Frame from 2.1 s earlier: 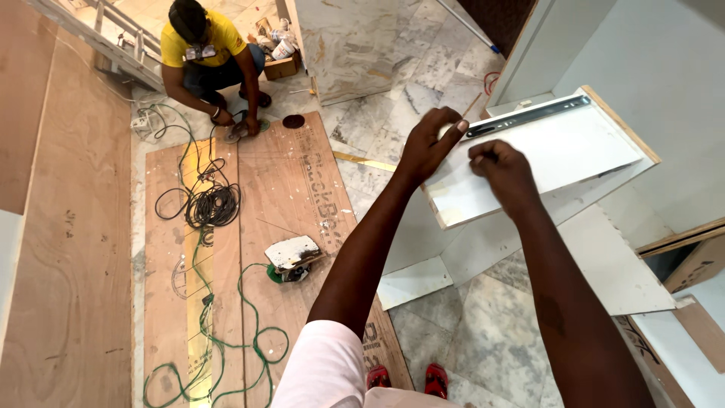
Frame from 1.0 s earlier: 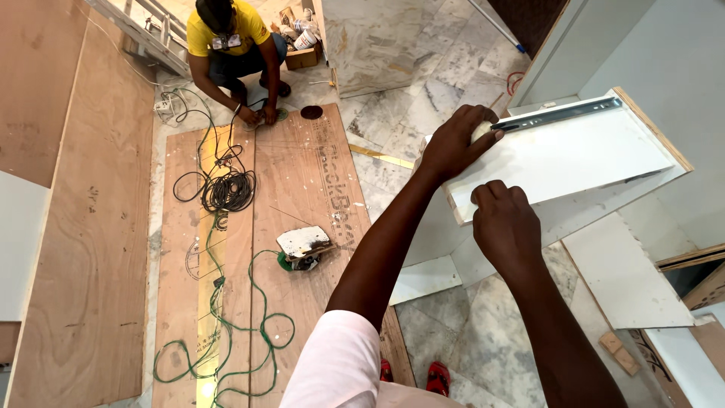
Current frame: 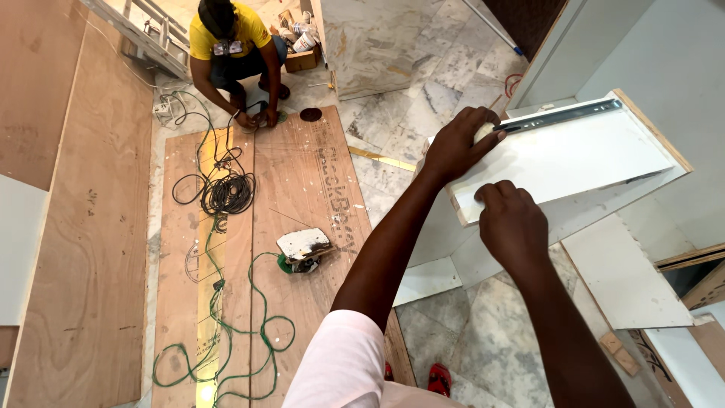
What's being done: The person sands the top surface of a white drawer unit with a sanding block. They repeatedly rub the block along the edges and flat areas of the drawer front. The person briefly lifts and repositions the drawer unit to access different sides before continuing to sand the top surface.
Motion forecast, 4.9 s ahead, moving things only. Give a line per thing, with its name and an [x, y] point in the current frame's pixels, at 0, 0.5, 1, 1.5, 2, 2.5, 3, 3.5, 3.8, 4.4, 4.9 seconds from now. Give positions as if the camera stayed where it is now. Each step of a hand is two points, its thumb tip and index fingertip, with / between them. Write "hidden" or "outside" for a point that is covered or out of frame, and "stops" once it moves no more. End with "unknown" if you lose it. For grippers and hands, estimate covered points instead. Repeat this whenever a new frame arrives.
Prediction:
ball of crumpled masking tape: [483, 133] [483, 134] [484, 133] [484, 132] [488, 136] [484, 141] [492, 149] [488, 143] [490, 149] [501, 150] [484, 129]
strip of masking tape: hidden hidden hidden hidden [461, 232] [445, 254] [504, 151] hidden hidden hidden hidden
left hand: [503, 135]/[495, 124] [503, 136]/[494, 126] [503, 134]/[495, 123] [503, 136]/[494, 125] [507, 139]/[499, 129] [487, 117]/[499, 128] [496, 130]/[500, 134] [491, 154]/[506, 126] [495, 158]/[514, 130] [512, 178]/[507, 133] [506, 136]/[490, 116]
right hand: [488, 207]/[482, 203] [481, 206]/[487, 205] [475, 202]/[486, 190] [455, 222]/[461, 222] [461, 256]/[461, 258] [459, 257]/[458, 247] [500, 150]/[508, 148] [505, 138]/[503, 141] [506, 139]/[506, 142] [518, 140]/[522, 132] [503, 166]/[497, 158]

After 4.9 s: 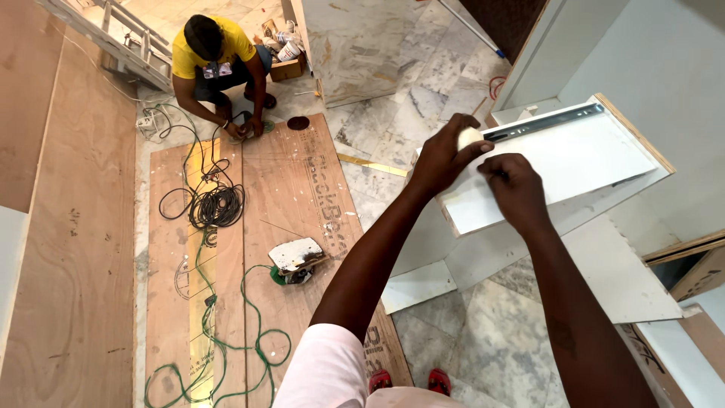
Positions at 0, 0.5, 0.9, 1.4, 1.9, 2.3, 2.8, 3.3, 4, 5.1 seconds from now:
ball of crumpled masking tape: [469, 139] [468, 137] [468, 137] [467, 137] [469, 138] [468, 136] [472, 162] [472, 162] [480, 166] [465, 158]
left hand: [491, 147]/[474, 126] [474, 132]/[474, 124] [473, 131]/[473, 124] [471, 128]/[474, 126] [475, 128]/[477, 130] [478, 136]/[480, 123] [471, 142]/[485, 142] [486, 164]/[484, 141] [482, 151]/[491, 152] [459, 201]/[430, 202]
right hand: [490, 175]/[484, 167] [470, 192]/[458, 187] [469, 193]/[461, 191] [455, 193]/[459, 191] [450, 183]/[455, 180] [485, 182]/[487, 167] [485, 173]/[484, 167] [482, 168]/[488, 167] [472, 175]/[488, 159] [455, 175]/[473, 143]

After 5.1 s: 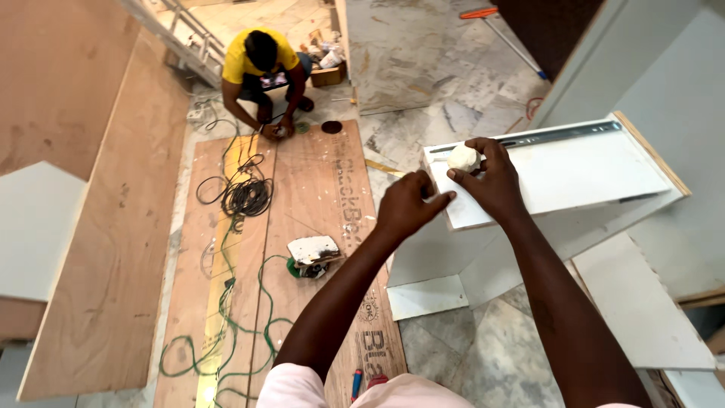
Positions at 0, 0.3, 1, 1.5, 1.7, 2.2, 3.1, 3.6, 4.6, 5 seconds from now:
left hand: [452, 197]/[426, 197] [445, 194]/[432, 199] [433, 183]/[439, 192] [439, 189]/[439, 197] [435, 194]/[438, 201] [424, 193]/[434, 202] [439, 228]/[443, 228] [424, 158]/[417, 161] [467, 181]/[452, 154] [457, 166]/[448, 141]
right hand: [451, 173]/[471, 144] [452, 174]/[469, 145] [456, 169]/[470, 140] [452, 173]/[466, 144] [450, 174]/[465, 145] [454, 166]/[466, 142] [457, 170]/[470, 143] [445, 186]/[461, 153] [446, 186]/[456, 142] [457, 176]/[456, 145]

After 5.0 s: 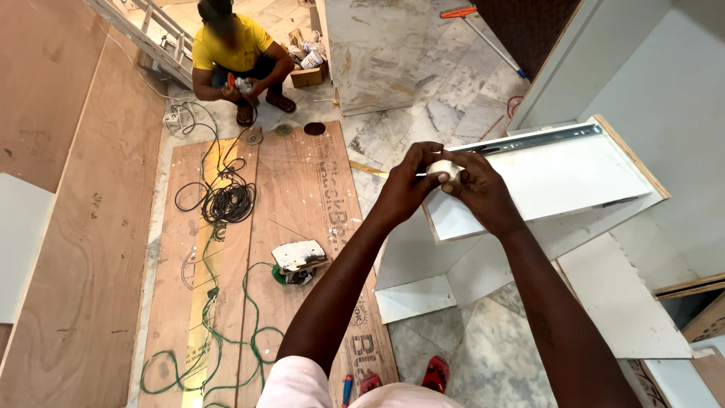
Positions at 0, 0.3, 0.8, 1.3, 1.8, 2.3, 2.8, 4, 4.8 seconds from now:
ball of crumpled masking tape: [443, 172] [452, 169] [482, 166] stops
strip of masking tape: hidden hidden hidden hidden [420, 171] [415, 174] [401, 179] [410, 186] [409, 197]
left hand: [445, 176]/[436, 150] [446, 168]/[445, 157] [439, 181]/[441, 179] [430, 178]/[427, 174] [418, 167]/[415, 173] [420, 175]/[409, 173] [411, 173]/[405, 175] [415, 186]/[413, 184] [394, 194]/[392, 204]
right hand: [445, 186]/[444, 154] [457, 179]/[456, 148] [487, 157]/[485, 143] [473, 163]/[474, 148] stops

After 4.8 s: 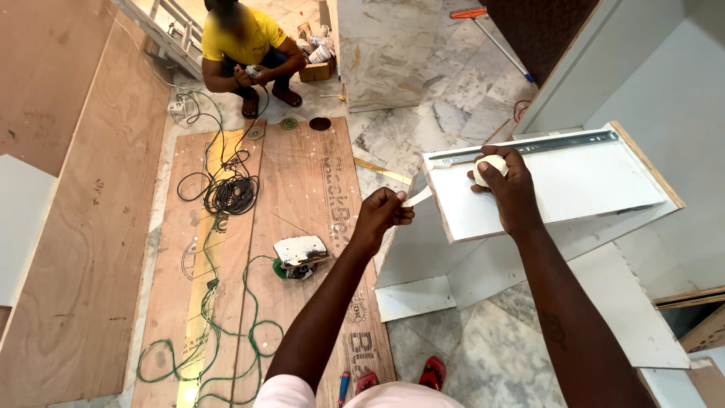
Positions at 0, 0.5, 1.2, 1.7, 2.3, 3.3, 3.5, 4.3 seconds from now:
ball of crumpled masking tape: [489, 170] [488, 170] [474, 177] [479, 175] [490, 183] stops
strip of masking tape: [417, 197] [423, 203] [422, 162] hidden hidden hidden hidden hidden
left hand: [402, 194]/[399, 204] [418, 207]/[420, 206] [411, 166]/[417, 157] [463, 184]/[472, 156] [495, 206]/[492, 163] [448, 169]/[447, 163] [444, 165]/[443, 165] [404, 151]/[408, 155]
right hand: [482, 165]/[484, 152] [480, 165]/[482, 152] [471, 182]/[471, 157] [497, 162]/[481, 146] [512, 162]/[487, 139] [508, 154]/[485, 166] stops

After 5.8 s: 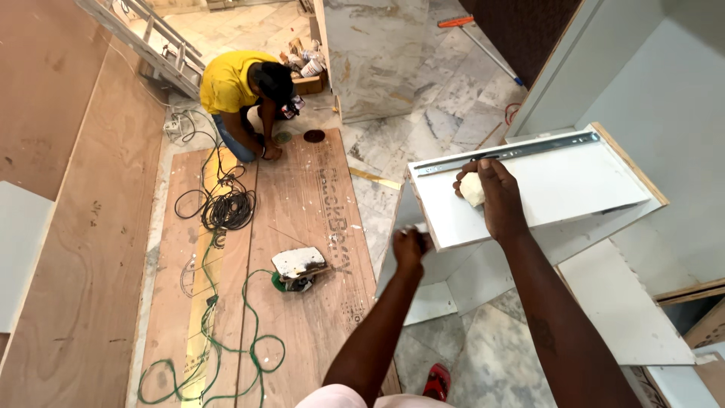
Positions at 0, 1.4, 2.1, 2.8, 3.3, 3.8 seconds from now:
ball of crumpled masking tape: [472, 188] [479, 180] [486, 207] [491, 186] [478, 187] [460, 182]
left hand: [417, 224]/[418, 226] [487, 199]/[469, 166] [485, 219]/[495, 197] [499, 197]/[502, 180] [508, 199]/[486, 188] [479, 184]/[466, 175]
right hand: [486, 160]/[467, 171] [518, 157]/[469, 157] [495, 171]/[489, 169] [509, 163]/[497, 169] [503, 170]/[490, 173] [500, 164]/[487, 167]

